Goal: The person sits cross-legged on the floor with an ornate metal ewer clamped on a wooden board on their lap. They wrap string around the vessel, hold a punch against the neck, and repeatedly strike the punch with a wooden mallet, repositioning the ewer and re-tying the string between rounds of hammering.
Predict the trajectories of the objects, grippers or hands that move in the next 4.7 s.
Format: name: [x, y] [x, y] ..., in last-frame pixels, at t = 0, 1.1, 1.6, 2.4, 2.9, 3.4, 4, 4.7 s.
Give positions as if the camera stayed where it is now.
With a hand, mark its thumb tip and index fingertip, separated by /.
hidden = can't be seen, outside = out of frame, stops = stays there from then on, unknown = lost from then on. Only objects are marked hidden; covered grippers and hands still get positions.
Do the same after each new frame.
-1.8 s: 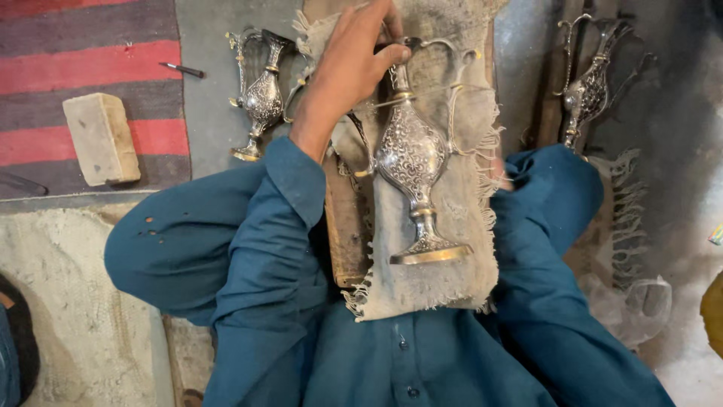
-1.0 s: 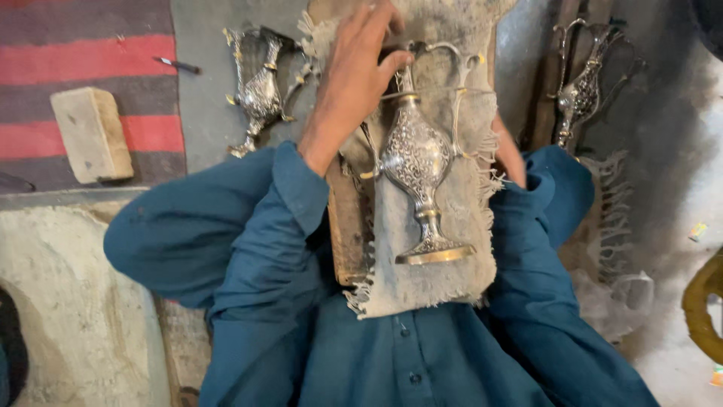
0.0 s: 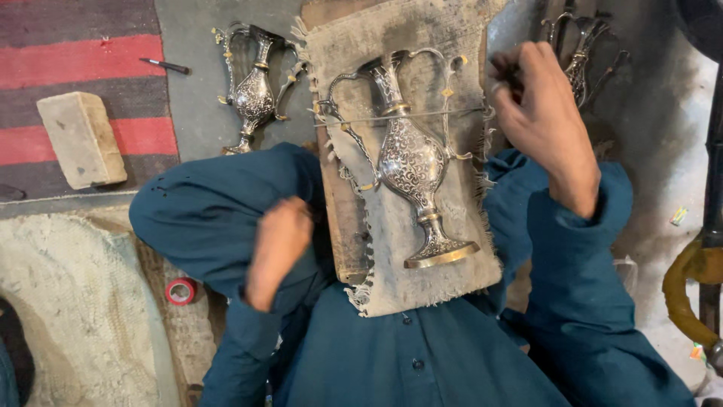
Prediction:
wooden mallet stick: hidden [244, 222] [283, 49] [247, 31] hidden hidden outside [292, 16]
metal punch with red tape: [505, 70] [395, 54] [398, 58] stops
left hand: [311, 210]/[310, 200] [219, 278]/[219, 219] [279, 90]/[271, 24] [265, 58]/[276, 20] unknown
right hand: [488, 79]/[503, 72] [391, 53]/[400, 46] [392, 67]/[404, 27] [391, 67]/[402, 32] [389, 66]/[400, 35] [389, 68]/[396, 32] [391, 64]/[397, 32] [394, 66]/[399, 41]

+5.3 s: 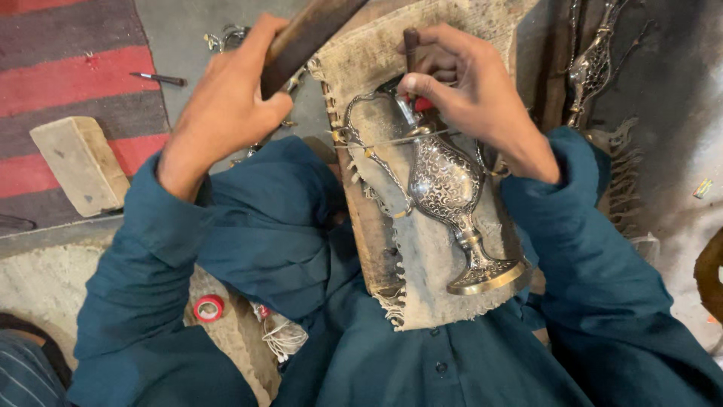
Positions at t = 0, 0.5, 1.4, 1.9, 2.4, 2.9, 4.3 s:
wooden mallet stick: [291, 47] [287, 47] [302, 34] [296, 28] [296, 38] [293, 36] [283, 178]
metal punch with red tape: [411, 66] [413, 68] [412, 68] [410, 67] [409, 69] [414, 65] [375, 48]
left hand: [281, 90]/[285, 24] [284, 81]/[283, 9] [294, 68]/[298, 9] [290, 72]/outside [282, 70]/outside [286, 71]/outside [321, 213]/[291, 180]
right hand: [410, 82]/[409, 47] [409, 82]/[414, 44] [409, 83]/[408, 47] [407, 83]/[404, 47] [406, 81]/[403, 50] [407, 78]/[409, 48] [385, 63]/[373, 40]

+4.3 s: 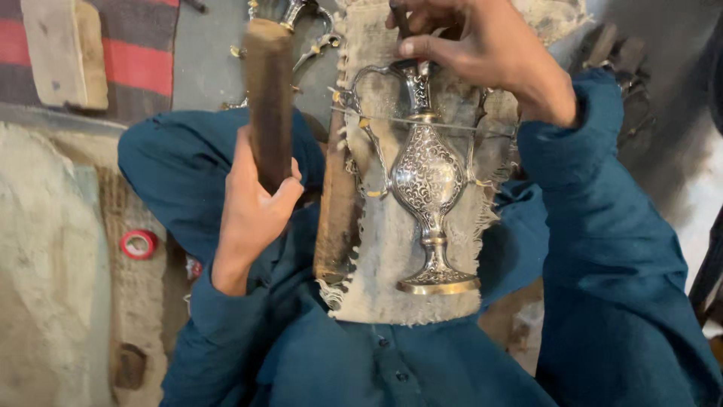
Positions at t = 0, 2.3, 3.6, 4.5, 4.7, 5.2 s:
wooden mallet stick: [271, 124] [264, 84] [264, 79] [266, 73] [250, 69] [261, 64]
metal punch with red tape: [404, 32] [389, 44] [399, 34] [395, 37] stops
left hand: [296, 175]/[278, 130] [280, 109]/[254, 61] [279, 116]/[249, 63] [277, 99]/[253, 46] [274, 93]/[238, 40] [271, 95]/[254, 32]

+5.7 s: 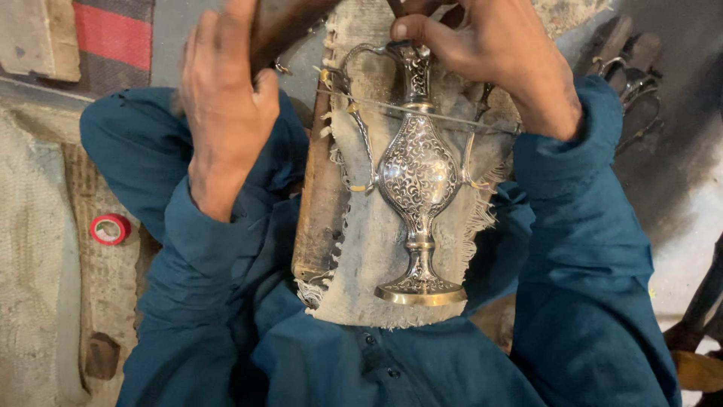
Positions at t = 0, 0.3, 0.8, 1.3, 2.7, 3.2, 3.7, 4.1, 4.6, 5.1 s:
wooden mallet stick: [275, 32] [247, 30] [220, 64] [247, 32] [275, 6] [265, 8] [247, 19] [270, 21] [284, 20] [263, 2]
metal punch with red tape: [399, 15] [398, 14] [419, 11] [415, 12] [414, 13] [410, 12] [411, 16] [414, 12] [416, 9] [413, 19]
left hand: [258, 74]/outside [258, 68]/outside [273, 95]/[237, 18] [269, 73]/outside [258, 47]/outside [247, 39]/outside [250, 61]/outside [243, 75]/outside [266, 73]/outside [250, 52]/outside
right hand: [409, 30]/[415, 15] [411, 31]/[413, 16] [425, 26]/[428, 21] [418, 30]/[428, 25] [421, 29]/[430, 21] [419, 33]/[427, 15] [418, 38]/[427, 20] [416, 34]/[420, 19] [419, 40]/[430, 19] [416, 43]/[430, 25]

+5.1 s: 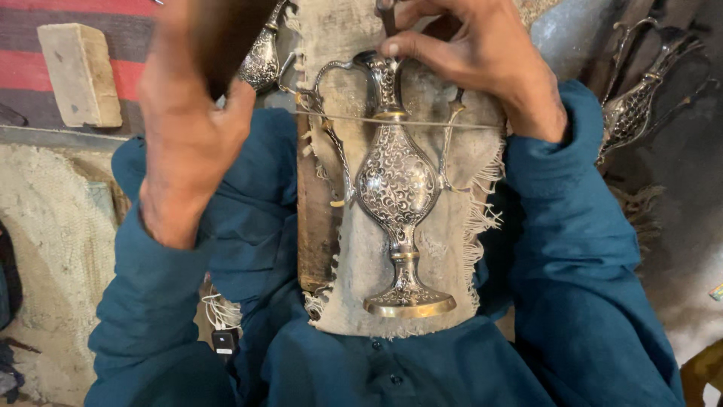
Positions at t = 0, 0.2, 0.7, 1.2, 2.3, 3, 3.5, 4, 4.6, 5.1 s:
ornate two-handled metal ewer: [396, 181] [396, 181] [396, 181] [396, 181] [396, 181] [396, 181] [416, 165] [340, 242] [135, 17] [200, 37]
wooden mallet stick: [228, 43] [246, 42] [245, 46] [257, 37] [239, 50] [288, 201] [276, 216] stops
metal punch with red tape: [389, 25] [391, 20] [392, 25] [392, 20] [390, 20] [520, 137] [535, 60] [508, 78] [479, 99] [488, 114]
thin string loop: [399, 122] [399, 122] [399, 122] [399, 122] [399, 122] [406, 113] [406, 79] [445, 99] [387, 88] [395, 96]
left hand: [232, 88]/outside [226, 95]/[215, 6] [226, 87]/[213, 14] [226, 80]/[212, 11] [220, 90]/[223, 13] [285, 191]/[276, 142] [461, 190]/[437, 124] [333, 288]/[385, 251] [165, 51]/outside [221, 53]/[208, 12]
right hand: [396, 49]/[407, 28] [401, 37]/[407, 23] [402, 40]/[409, 27] [403, 37]/[412, 22] [407, 40]/[409, 17] [496, 143]/[501, 120] [509, 57]/[519, 50] [519, 54]/[522, 31] [476, 95]/[473, 86] [479, 90]/[483, 91]

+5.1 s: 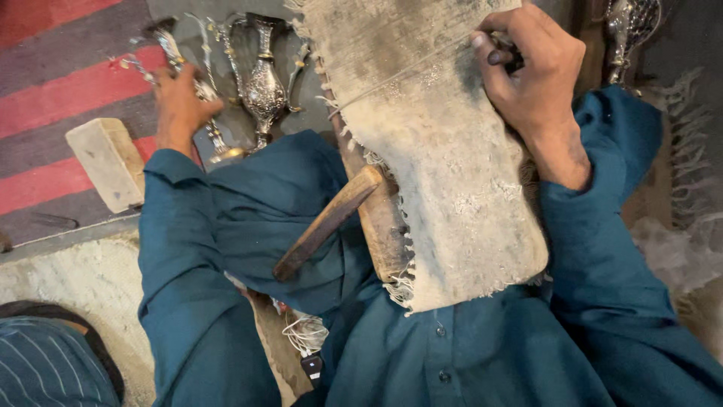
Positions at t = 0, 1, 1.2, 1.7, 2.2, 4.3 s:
ornate two-handled metal ewer: [197, 93] [232, 278] [407, 270] [641, 296] hidden [558, 59]
metal punch with red tape: [500, 54] [542, 48] [615, 229] outside hidden hidden
thin string loop: [407, 70] [425, 71] [446, 72] [446, 72] [446, 72] [419, 52]
left hand: [218, 101]/[197, 68] [281, 291]/[223, 252] [448, 301]/[420, 231] [506, 245]/[559, 219] [198, 62]/[198, 41] [506, 140]/[451, 70]
right hand: [484, 35]/[489, 33] [513, 28]/[505, 21] [638, 203]/[571, 174] [665, 323]/[678, 300] unknown

